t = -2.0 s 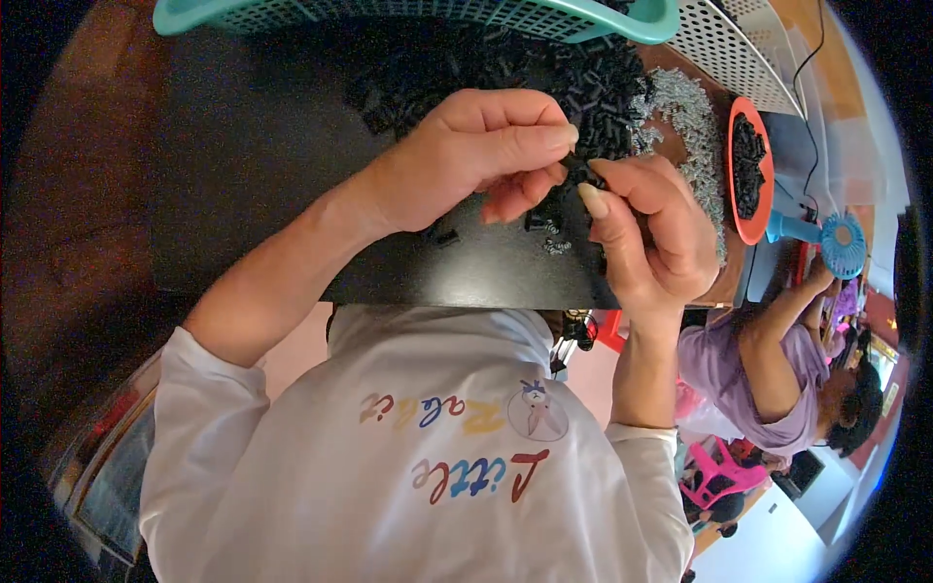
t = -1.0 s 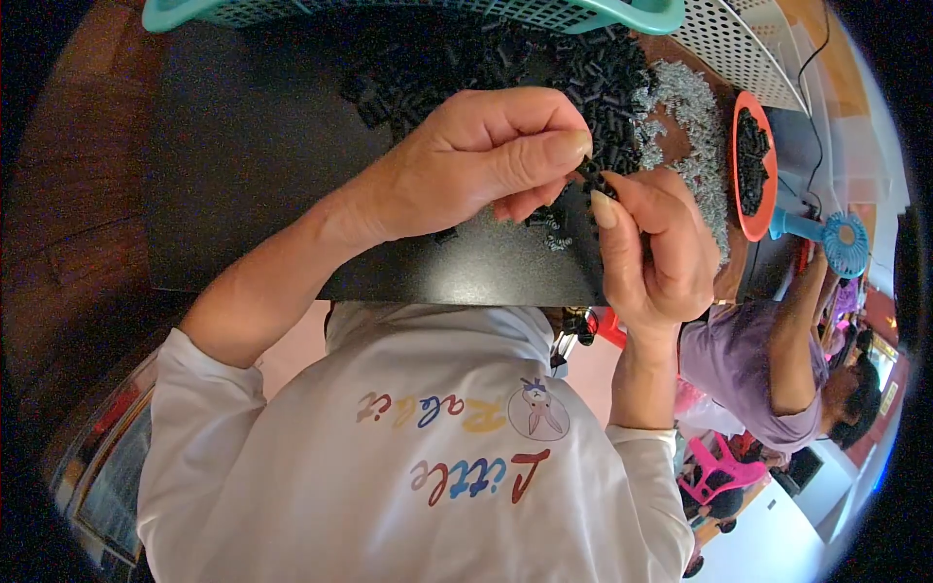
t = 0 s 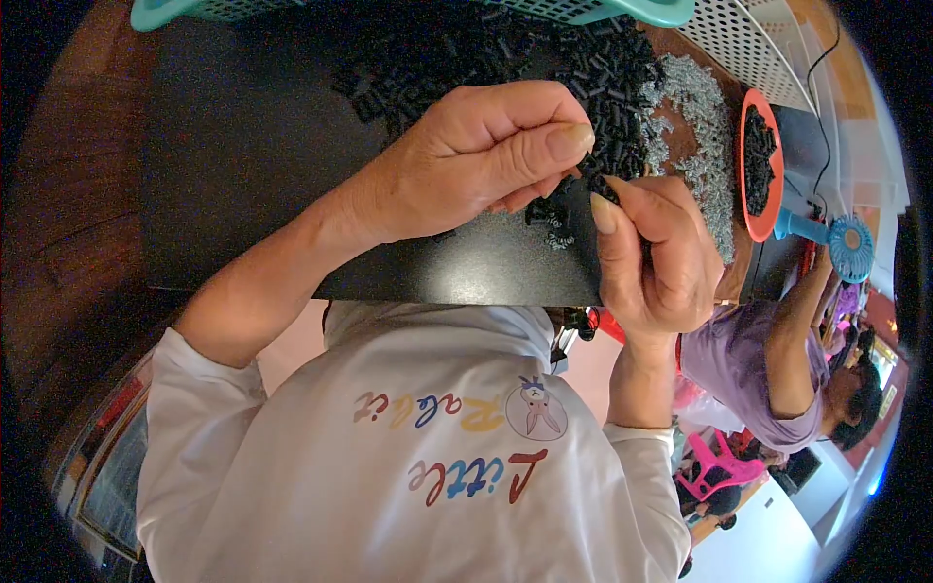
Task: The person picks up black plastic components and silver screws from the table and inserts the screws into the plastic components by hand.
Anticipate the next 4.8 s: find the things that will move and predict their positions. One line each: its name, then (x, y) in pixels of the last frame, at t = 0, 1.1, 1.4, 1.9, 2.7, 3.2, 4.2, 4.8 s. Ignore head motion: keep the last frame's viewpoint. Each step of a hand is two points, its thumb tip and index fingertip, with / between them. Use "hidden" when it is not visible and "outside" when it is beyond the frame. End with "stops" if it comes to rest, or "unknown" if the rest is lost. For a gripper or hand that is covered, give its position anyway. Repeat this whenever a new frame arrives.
black plastic component: (599, 188) (590, 183) (577, 202) (606, 218) hidden hidden hidden hidden
pile of black plastic components: (488, 61) (488, 61) (488, 61) (488, 61) (488, 61) (488, 61) (488, 61) (470, 108)
right hand: (585, 197)/(616, 185) (567, 201)/(601, 187) (552, 229)/(582, 129) (545, 237)/(601, 203) (789, 218)/(793, 204) (679, 433)/(685, 399) (656, 459)/(667, 391) (590, 347)/(591, 306)

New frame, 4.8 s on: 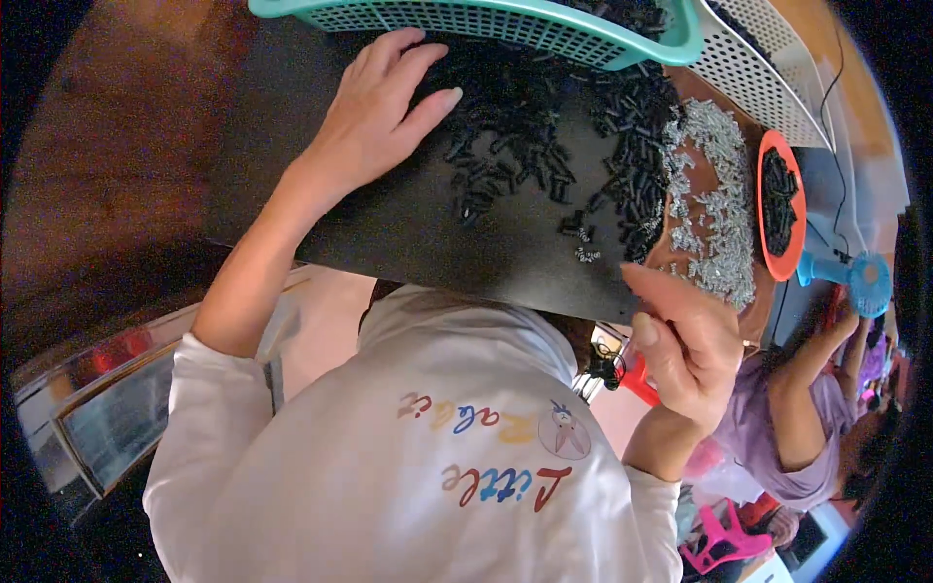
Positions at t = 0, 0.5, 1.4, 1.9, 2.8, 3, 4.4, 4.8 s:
black plastic component: hidden hidden hidden hidden hidden (640, 152) (629, 178) hidden
pile of black plastic components: (532, 117) (589, 136) (586, 134) (602, 135) (609, 131) stops
left hand: (446, 98)/(439, 52) (538, 142)/(541, 82) (494, 211)/(524, 151) (556, 159)/(566, 124) (595, 100)/(605, 128) (603, 102)/(609, 133) (622, 161)/(620, 188) (611, 150)/(618, 165)
right hand: (636, 323)/(636, 278) (643, 337)/(643, 296) (597, 264)/(620, 201) (648, 189)/(652, 161) (640, 147)/(640, 128) (641, 167)/(652, 151) (671, 196)/(681, 188) (717, 183)/(717, 164)

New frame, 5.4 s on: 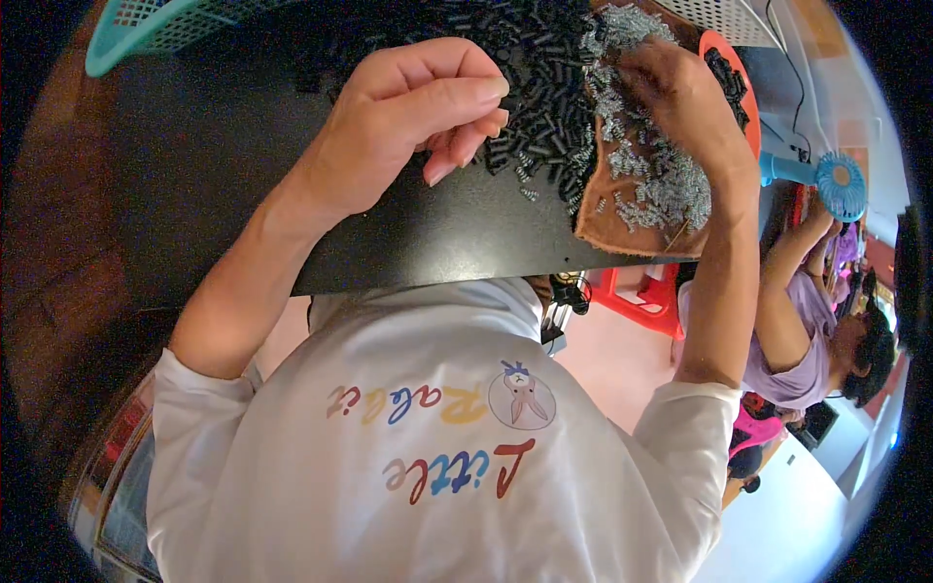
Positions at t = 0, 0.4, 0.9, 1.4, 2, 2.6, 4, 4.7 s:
black plastic component: hidden hidden (508, 80) (514, 69) (492, 40) hidden hidden (542, 101)
small silver spring: hidden hidden (572, 97) (524, 67) hidden hidden hidden hidden
left hand: (485, 87)/(507, 101) (481, 67)/(501, 92) (486, 51)/(512, 91) (487, 48)/(514, 89) (474, 43)/(496, 82) (465, 19)/(492, 53) (513, 79)/(523, 102) (521, 81)/(530, 108)
right hand: (636, 74)/(634, 62) (646, 75)/(645, 62) (585, 97)/(583, 78) (530, 74)/(541, 66) (574, 90)/(575, 65) (502, 162)/(519, 153) (568, 123)/(576, 101) (568, 128)/(586, 114)

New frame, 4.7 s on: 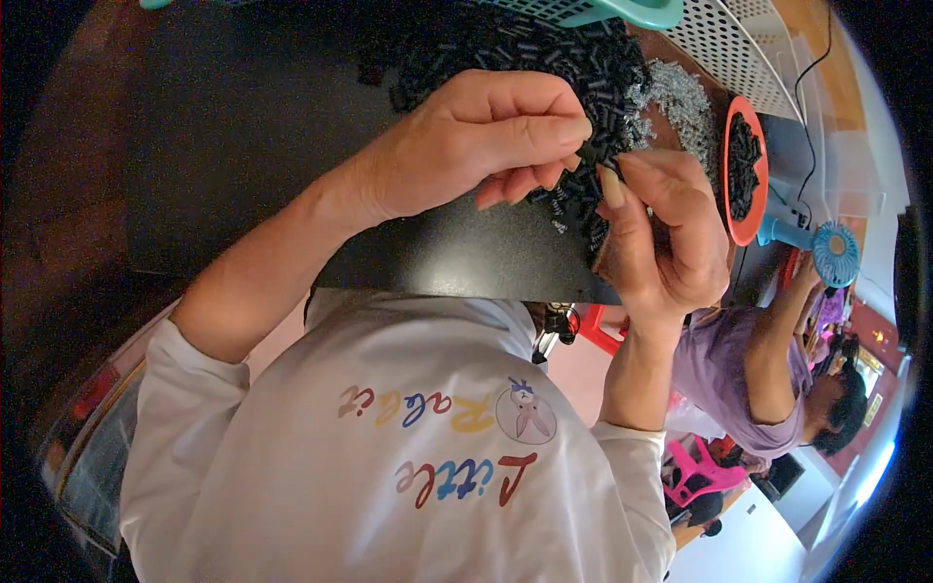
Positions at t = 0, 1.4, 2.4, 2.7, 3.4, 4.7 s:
black plastic component: (586, 150) (591, 150) (596, 151) (598, 150) (601, 153) (600, 165)
left hand: (572, 129)/(572, 154) (579, 127)/(582, 147) (596, 126)/(591, 150) (597, 126)/(592, 144) (601, 128)/(596, 153) (606, 142)/(602, 165)

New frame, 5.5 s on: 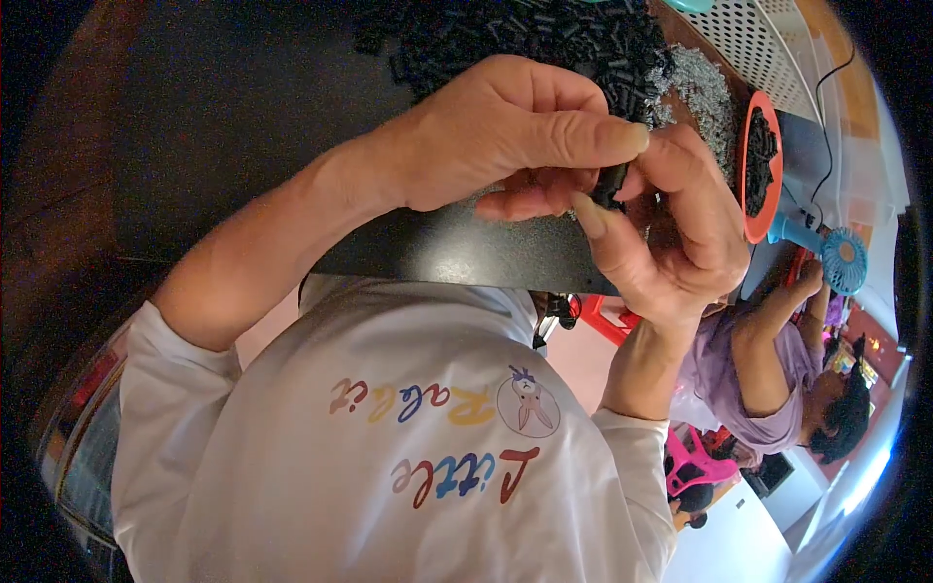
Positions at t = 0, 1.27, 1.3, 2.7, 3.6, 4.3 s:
black plastic component: hidden hidden hidden hidden (573, 97) (607, 73)
left hand: (639, 140)/(598, 175) (617, 90)/(589, 143) (609, 84)/(585, 137) outside/(554, 14) outside/(549, 27) (567, 15)/(569, 79)
right hand: (578, 201)/(621, 136) (597, 177)/(631, 156) (597, 177)/(631, 158) (685, 141)/(681, 108) (579, 121)/(592, 97) (622, 110)/(638, 90)

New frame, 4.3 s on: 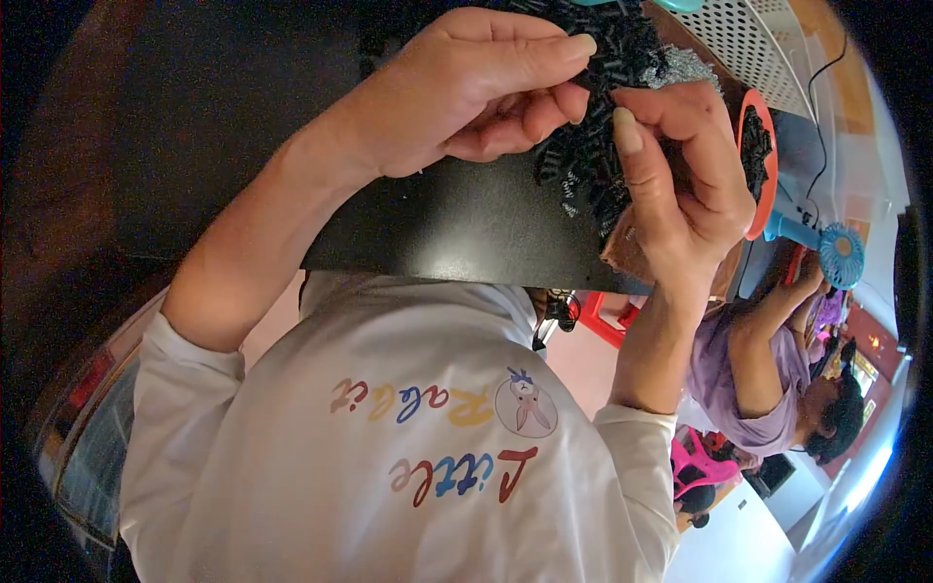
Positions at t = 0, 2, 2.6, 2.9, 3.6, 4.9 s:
black plastic component: (602, 89) hidden hidden hidden hidden (583, 102)
left hand: (569, 38)/(570, 94) (467, 7)/(496, 43) (510, 43)/(528, 74) (538, 27)/(547, 54) (540, 67)/(556, 96) (564, 111)/(569, 143)
right hand: (615, 121)/(629, 103) (710, 116)/(706, 86) (699, 142)/(697, 121) (690, 136)/(693, 123) (681, 138)/(684, 123) (604, 105)/(605, 81)

